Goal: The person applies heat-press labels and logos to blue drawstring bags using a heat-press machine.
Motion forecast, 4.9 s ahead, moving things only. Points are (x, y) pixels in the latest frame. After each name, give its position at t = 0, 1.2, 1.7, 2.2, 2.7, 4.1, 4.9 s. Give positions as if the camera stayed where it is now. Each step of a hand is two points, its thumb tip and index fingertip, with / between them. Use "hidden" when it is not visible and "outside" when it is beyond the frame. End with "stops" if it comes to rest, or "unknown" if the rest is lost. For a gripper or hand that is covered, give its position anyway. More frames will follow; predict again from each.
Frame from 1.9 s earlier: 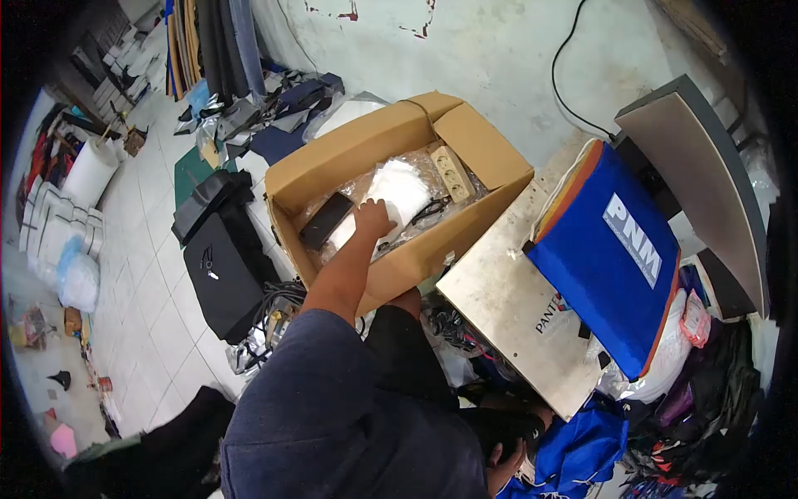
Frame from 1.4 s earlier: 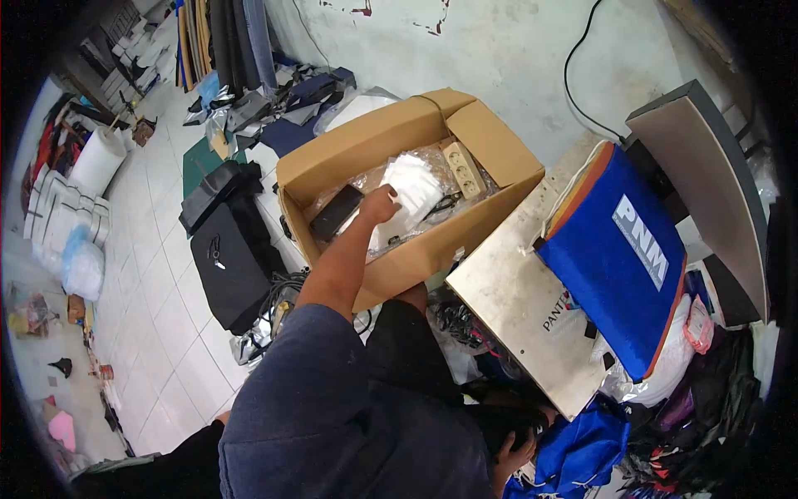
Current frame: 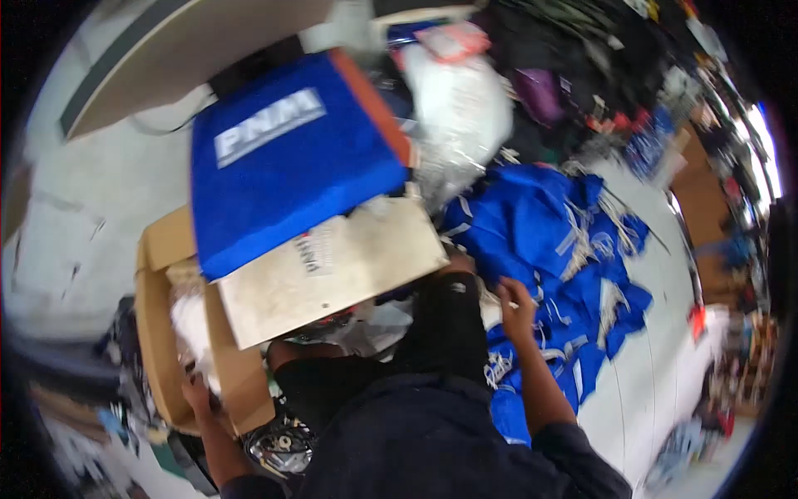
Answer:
blue drawstring bag with PNM logo: (294, 162) (294, 162) (294, 162) (294, 162) (281, 160) (278, 162) (273, 159)
small transparent logo label: hidden (220, 291) (250, 267) (351, 141) (270, 182) stops
left hand: (195, 373)/(194, 376) (213, 313)/(209, 304) (197, 359)/(189, 359) (203, 271)/(191, 253) (283, 251)/(252, 211) (263, 229)/(254, 202) (260, 232)/(249, 203)
right hand: (499, 291)/(501, 281) (229, 278)/(238, 274) (270, 252)/(272, 245) (359, 129)/(358, 118) (263, 167)/(253, 151) (300, 206)/(292, 173) (298, 217)/(289, 178)

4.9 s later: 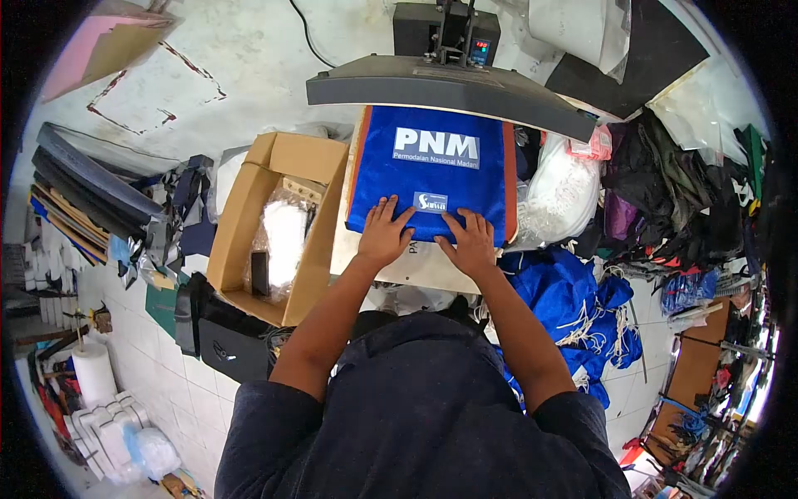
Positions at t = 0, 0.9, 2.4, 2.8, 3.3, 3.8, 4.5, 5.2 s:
blue drawstring bag with PNM logo: (431, 175) (433, 175) (432, 175) (432, 175) (401, 232) stops
heat press lid with lever handle: (451, 90) (451, 90) (451, 90) (451, 90) (451, 90) (442, 122) (434, 152) (431, 154)
left hand: (412, 230)/(412, 208) (414, 233)/(414, 208) (408, 236)/(411, 211) (409, 236)/(411, 212) (368, 237)/(361, 216) unknown
right hand: (440, 240)/(447, 215) (442, 241)/(449, 215) (440, 241)/(448, 219) (440, 241)/(448, 218) outside unknown

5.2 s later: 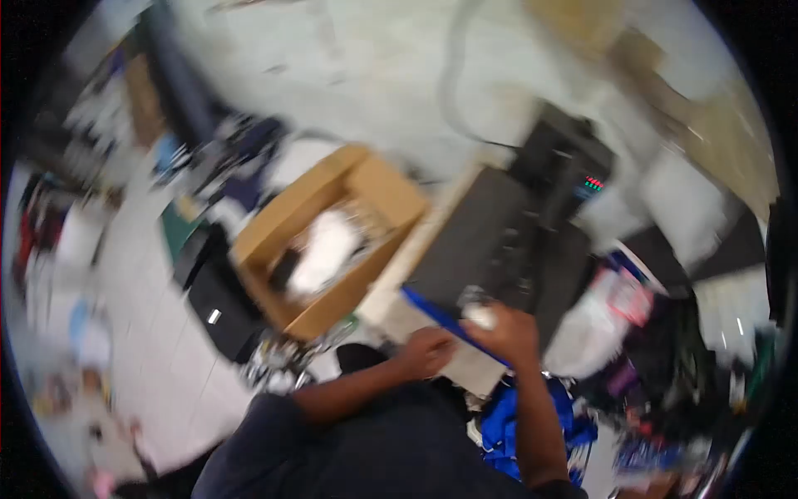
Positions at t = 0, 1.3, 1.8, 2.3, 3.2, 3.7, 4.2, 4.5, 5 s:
left hand: (452, 352)/(451, 347) (399, 377)/(395, 372) (398, 371)/(394, 367) (397, 370)/(398, 364) (372, 335)/(375, 338) (392, 263)/(399, 263) (409, 251)/(420, 255) (419, 245)/(434, 250) (417, 247)/(430, 252)
right hand: (469, 327)/(490, 309) (462, 336)/(491, 320) (462, 330)/(492, 320) (455, 343)/(490, 319) (465, 331)/(493, 317) (461, 331)/(491, 321) (461, 330)/(492, 319) (462, 332)/(493, 318) (476, 337)/(490, 314)

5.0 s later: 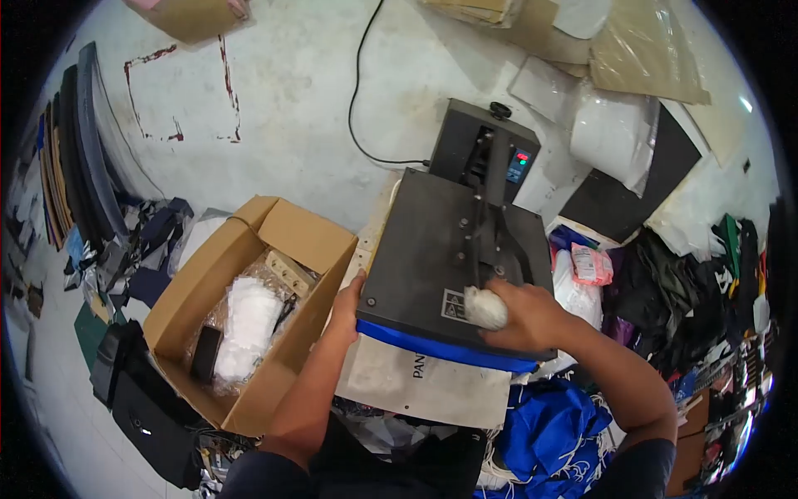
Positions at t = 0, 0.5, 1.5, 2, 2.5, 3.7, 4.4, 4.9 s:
blue drawstring bag with PNM logo: (443, 351) (443, 351) (443, 351) (443, 351) hidden (514, 265) (489, 253) (489, 253)
heat press lid with lever handle: (459, 259) (454, 257) (450, 261) (530, 181) hidden (520, 163) stops
left hand: (359, 272)/(376, 278) (360, 270)/(378, 280) (360, 271)/(380, 282) (356, 283)/(351, 273) unknown
right hand: (488, 335)/(491, 300) (493, 335)/(494, 305) (560, 306)/(545, 258) (571, 19)/outside unknown

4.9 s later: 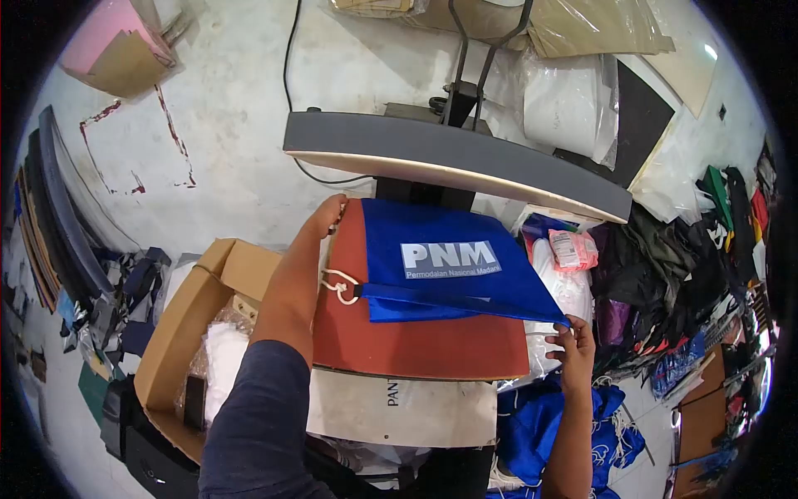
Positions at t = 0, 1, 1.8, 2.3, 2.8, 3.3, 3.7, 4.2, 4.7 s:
blue drawstring bag with PNM logo: (446, 266) (443, 260) (458, 275) (465, 271) (460, 268) (473, 271) (499, 264) (571, 286) (692, 476)
left hand: (349, 197)/(355, 208) (363, 177)/(362, 176) (322, 235)/(325, 234) (319, 233)/(320, 233) (320, 229)/(319, 229) (338, 231)/(337, 232) (446, 261)/(440, 244) (577, 332)/(579, 299) (560, 497)/(545, 427)
right hand: (564, 327)/(566, 317) (539, 304)/(544, 295) (544, 301)/(537, 294) (494, 255)/(479, 266) (487, 245)/(482, 249) (481, 213)/(485, 224) (505, 214)/(503, 217) (601, 249)/(592, 241) (686, 395)/(688, 374)

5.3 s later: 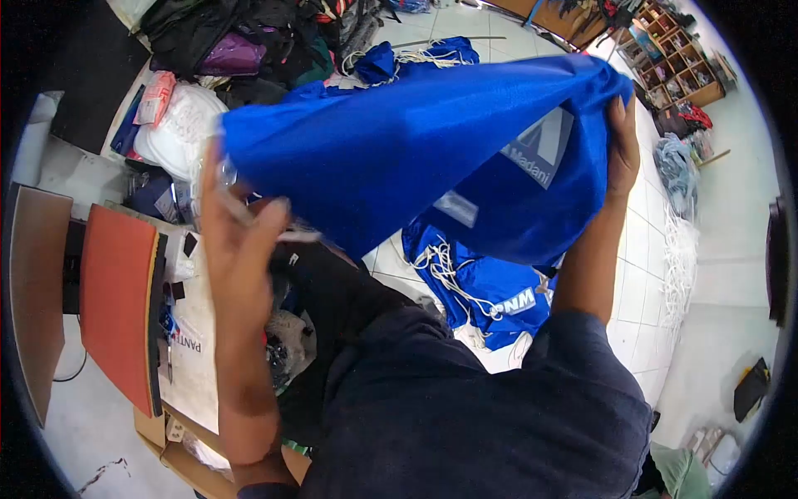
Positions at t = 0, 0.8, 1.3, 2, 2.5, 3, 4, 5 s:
blue drawstring bag with PNM logo: (449, 150) (516, 253) hidden hidden (455, 284) (455, 284) hidden hidden
small transparent logo label: (456, 208) (499, 264) hidden hidden (474, 283) (474, 283) hidden hidden
plain blue drawstring bag: (226, 129) (226, 129) (226, 129) (226, 129) (226, 129) (290, 157) (149, 305) outside
left hand: (271, 211)/(218, 154) (302, 325)/(296, 308) (287, 397)/(279, 389) (251, 491)/(250, 489) (279, 416)/(278, 415) (276, 414)/(278, 413) (155, 336)/(191, 294) outside
right hand: (619, 101)/(607, 70) (503, 263)/(510, 259) (352, 262)/(353, 257) (306, 290)/(307, 284) (257, 188)/(256, 176) (290, 73)/(293, 65) (156, 182)/(149, 138) (192, 463)/(176, 429)

